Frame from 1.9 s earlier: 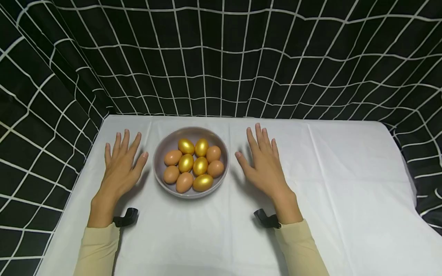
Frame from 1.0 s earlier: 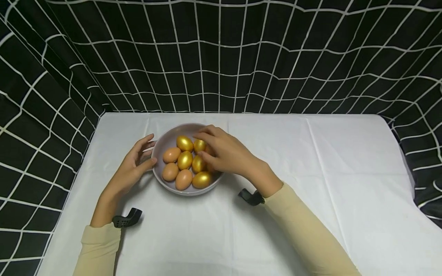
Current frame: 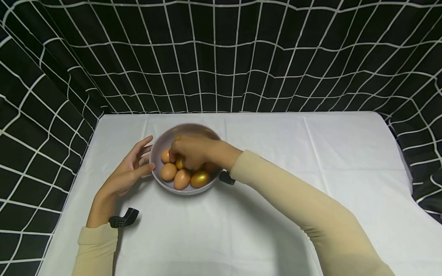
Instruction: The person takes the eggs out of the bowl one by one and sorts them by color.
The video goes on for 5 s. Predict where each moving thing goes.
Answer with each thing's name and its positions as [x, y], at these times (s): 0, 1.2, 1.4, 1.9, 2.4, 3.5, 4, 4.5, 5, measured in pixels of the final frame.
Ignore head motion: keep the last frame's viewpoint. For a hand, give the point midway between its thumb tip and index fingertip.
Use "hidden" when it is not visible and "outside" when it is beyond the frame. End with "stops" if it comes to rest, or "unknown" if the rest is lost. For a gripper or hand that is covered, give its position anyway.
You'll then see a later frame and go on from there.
golden egg: [180, 161] [179, 159] [179, 158] [182, 155] [197, 146] [242, 146] stops
right hand: [193, 160] [190, 159] [190, 157] [193, 154] [208, 146] [247, 144] stops

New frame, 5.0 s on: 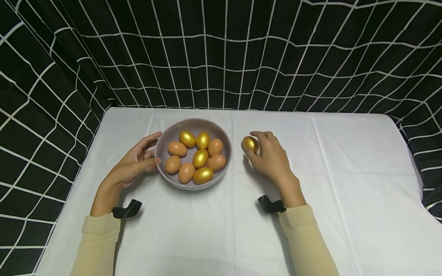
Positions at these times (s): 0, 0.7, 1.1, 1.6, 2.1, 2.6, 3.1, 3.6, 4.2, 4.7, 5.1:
golden egg: [250, 145] hidden hidden hidden hidden hidden hidden hidden [237, 152] stops
golden egg: [187, 139] [187, 139] [187, 139] [186, 138] [184, 137] [182, 141] [182, 138] [188, 132] [211, 130] [234, 132] [247, 137]
right hand: [257, 141] [230, 131] [212, 134] [196, 133] [196, 139] [195, 144] [194, 141] [198, 134] [220, 130] [243, 132] [254, 136]

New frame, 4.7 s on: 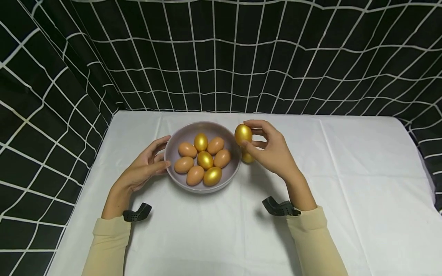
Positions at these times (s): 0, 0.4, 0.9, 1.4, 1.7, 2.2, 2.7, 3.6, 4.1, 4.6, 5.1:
golden egg: [243, 135] [255, 139] [262, 144] [263, 150] stops
right hand: [251, 135] [262, 139] [268, 144] [268, 148] [267, 150] [266, 150] [266, 147] [234, 135] [218, 148] [212, 158] [208, 162]

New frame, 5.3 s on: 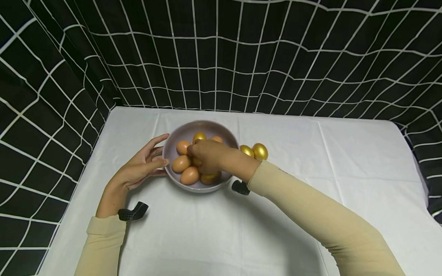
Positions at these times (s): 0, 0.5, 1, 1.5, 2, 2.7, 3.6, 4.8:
golden egg: [198, 160] [201, 156] [209, 146] [222, 144] [245, 142] [271, 143] [277, 151] [274, 151]
right hand: [209, 162] [212, 157] [217, 146] [230, 143] [255, 141] [276, 141] [281, 148] [278, 148]

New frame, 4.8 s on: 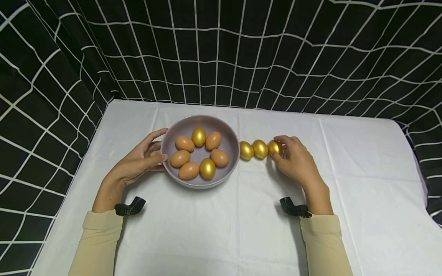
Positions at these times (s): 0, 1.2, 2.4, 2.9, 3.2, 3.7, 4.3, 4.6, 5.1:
golden egg: [207, 169] [207, 169] hidden hidden hidden [206, 165] [222, 151] [238, 148] [260, 141]
right hand: [279, 146] [261, 137] [215, 167] [217, 169] [217, 169] [217, 166] [230, 151] [245, 147] [266, 142]

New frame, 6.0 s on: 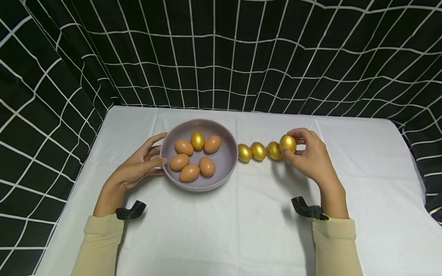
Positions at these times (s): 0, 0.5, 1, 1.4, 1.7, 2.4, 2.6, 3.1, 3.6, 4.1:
right hand: [290, 143] [290, 146] [289, 149] [288, 150] [289, 146] [291, 139] [290, 139] [283, 138] [232, 137] [210, 137]

